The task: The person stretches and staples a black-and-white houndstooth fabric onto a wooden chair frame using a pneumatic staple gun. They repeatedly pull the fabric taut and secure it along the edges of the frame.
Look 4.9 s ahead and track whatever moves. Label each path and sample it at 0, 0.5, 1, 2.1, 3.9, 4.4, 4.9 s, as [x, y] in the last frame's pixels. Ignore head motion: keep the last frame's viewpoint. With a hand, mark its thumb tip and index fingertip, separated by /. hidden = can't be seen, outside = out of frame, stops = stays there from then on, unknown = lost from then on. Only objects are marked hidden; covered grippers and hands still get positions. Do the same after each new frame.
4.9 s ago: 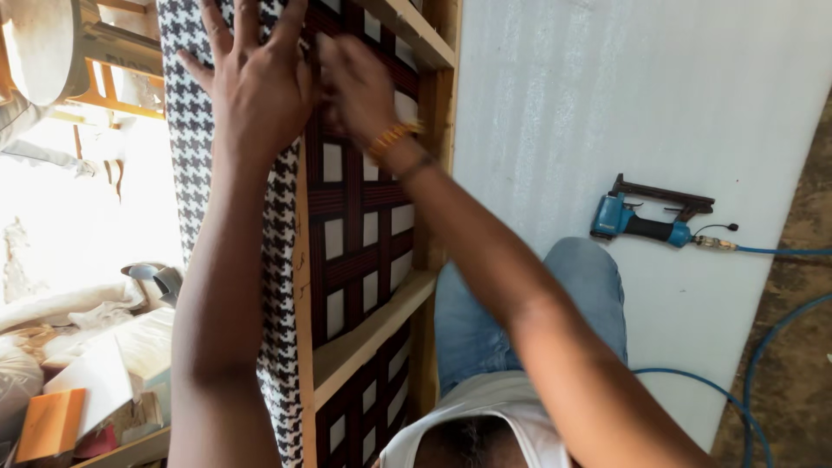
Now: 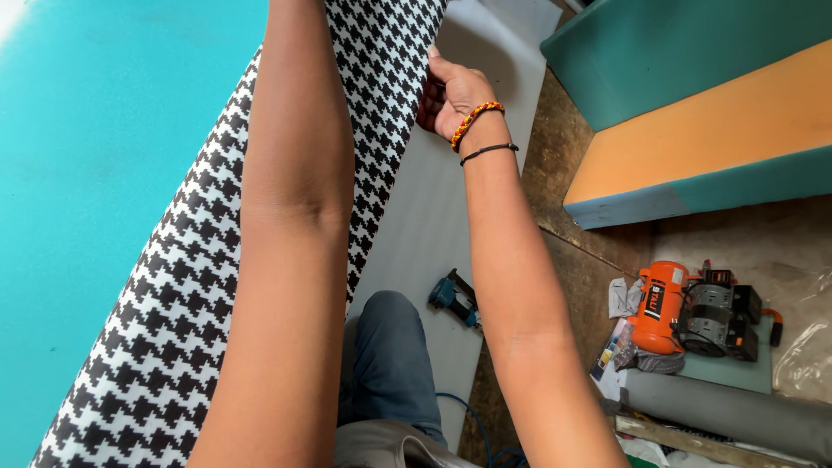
black-and-white houndstooth fabric: [221, 260] [220, 262] [322, 234] [274, 240] [316, 170] [313, 120] [297, 87]
right hand: [432, 49]/[426, 57] [436, 57]/[425, 58] [428, 75]/[422, 93] [417, 125]/[413, 132] [435, 40]/[403, 60] [407, 45]/[383, 55] [404, 50]/[382, 55]

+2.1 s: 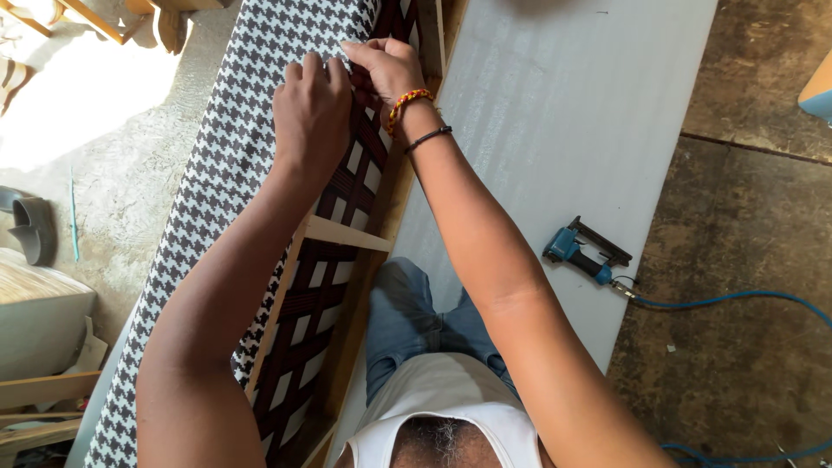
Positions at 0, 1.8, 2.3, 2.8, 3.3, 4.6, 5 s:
black-and-white houndstooth fabric: [234, 169] [301, 118] [296, 77] [259, 52] [267, 41] [274, 37] [270, 48]
left hand: [333, 99]/[325, 79] outside outside outside outside outside outside
right hand: [347, 45]/[358, 55] outside outside outside [409, 54]/[402, 75] [574, 240]/[580, 236] [575, 241]/[579, 237]

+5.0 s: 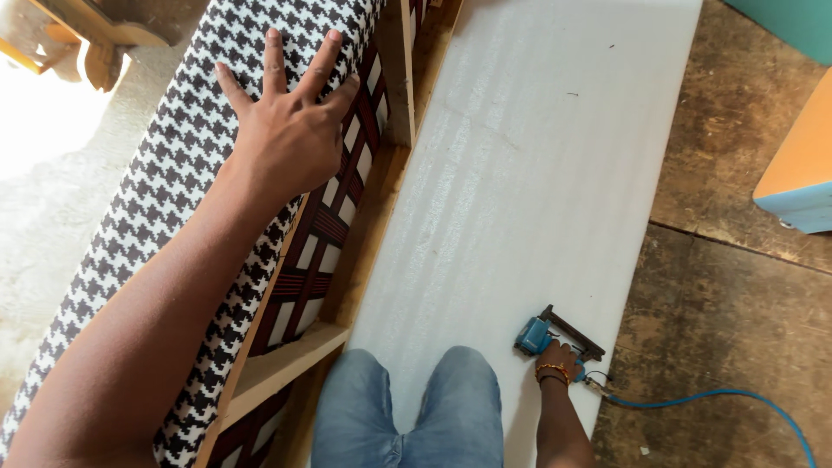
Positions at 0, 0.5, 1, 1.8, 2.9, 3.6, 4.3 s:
blue pneumatic staple gun: [554, 341] [543, 338] [458, 228] [389, 171] [518, 332] [506, 346] [506, 346]
black-and-white houndstooth fabric: [169, 195] [163, 214] [161, 216] [163, 213] [204, 281] [176, 335] [210, 352]
left hand: [319, 130]/[350, 79] [317, 134]/[352, 81] [319, 132]/[337, 85] [323, 164]/[327, 102] [197, 89]/[191, 87] [138, 94]/[201, 114] [137, 103]/[198, 119]
right hand: [548, 352]/[552, 345] [534, 355]/[544, 344] [451, 255]/[458, 235] [381, 201]/[380, 187] [511, 348]/[513, 331] [248, 191]/[259, 208] [281, 159]/[286, 172]

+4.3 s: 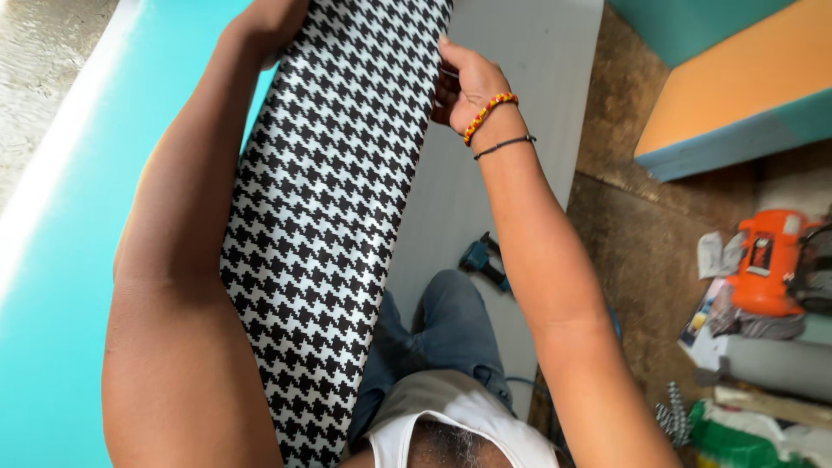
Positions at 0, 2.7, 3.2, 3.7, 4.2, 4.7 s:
blue pneumatic staple gun: [484, 261] [484, 261] [484, 261] [488, 264] [493, 198] [447, 120]
black-and-white houndstooth fabric: [331, 214] [328, 173] [330, 127] [354, 101] [373, 220] [375, 232]
left hand: outside [402, 18]/outside [411, 74]/[431, 43] [420, 79]/[439, 47] [410, 81]/[430, 51] [404, 87]/[411, 64]
right hand: [443, 36]/[435, 50] [417, 55]/[414, 45] [432, 138]/[430, 141] [488, 277]/[504, 261] [497, 205]/[498, 203] [456, 130]/[457, 127]

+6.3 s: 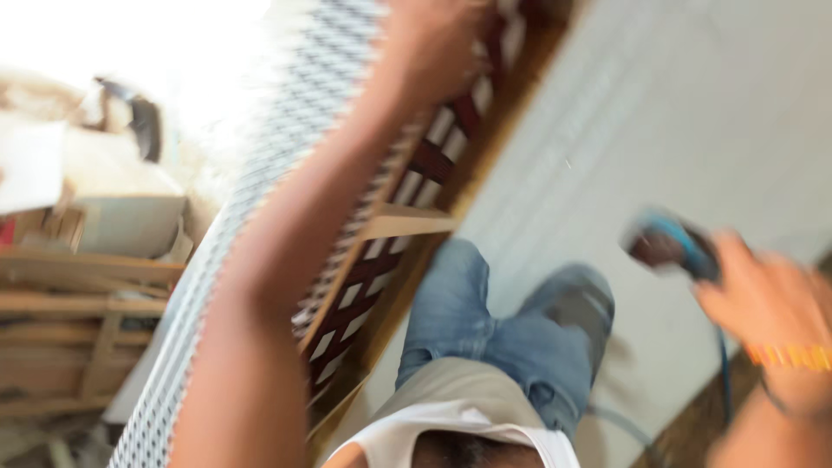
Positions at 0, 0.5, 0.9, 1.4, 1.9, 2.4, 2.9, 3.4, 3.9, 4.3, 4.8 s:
blue pneumatic staple gun: [676, 247] [681, 388] [652, 370] [625, 361] [612, 349] stops
black-and-white houndstooth fabric: [286, 149] [244, 279] [224, 326] [241, 312] [253, 283] [321, 201] [330, 223] [328, 241] [334, 245] [333, 220] [323, 252]
left hand: [476, 50]/[474, 31] [422, 219]/[382, 115] [376, 239]/[349, 154] [378, 222]/[353, 140] [387, 250]/[356, 162] [395, 293]/[357, 200] [373, 271]/[375, 213] [369, 269]/[384, 217] [328, 117]/[343, 70] outside [445, 146]/[470, 92]
right hand: [697, 286]/[715, 250] [667, 359]/[700, 345] [629, 347]/[651, 343] [620, 330]/[636, 333] [567, 230]/[571, 230] [491, 42]/[492, 70] [479, 61]/[463, 55] [491, 50]/[464, 63] [508, 52]/[485, 112] [504, 61]/[477, 106] [468, 57]/[445, 83]

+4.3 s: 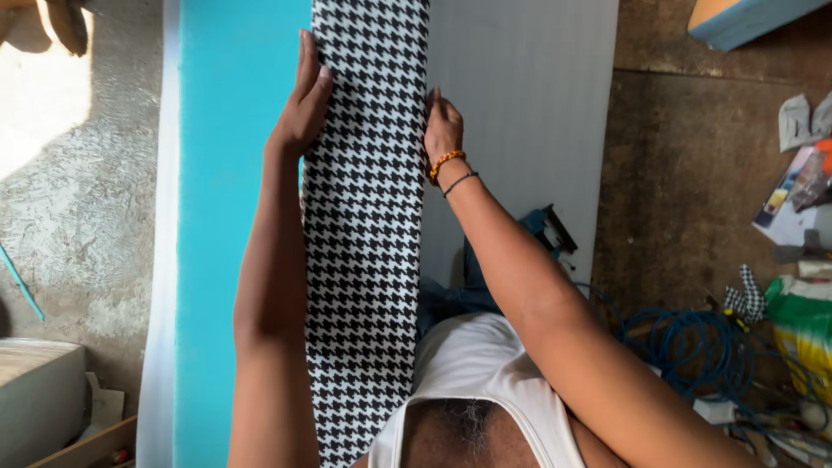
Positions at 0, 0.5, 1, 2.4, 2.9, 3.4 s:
blue pneumatic staple gun: [549, 234] [549, 234] [549, 234] [546, 234] [518, 156] [463, 137]
black-and-white houndstooth fabric: [364, 227] [371, 252] [372, 244] [401, 232] [423, 270] [422, 281]
left hand: [336, 51]/[313, 2] [438, 134]/[434, 98] [387, 81]/[368, 41] [386, 172]/[382, 112] [405, 154]/[394, 110] [404, 155]/[403, 116]
right hand: [435, 74]/[424, 109] [427, 77]/[411, 99] [430, 101]/[413, 96] [528, 254]/[544, 245] [498, 198]/[497, 190] [437, 181]/[433, 174]

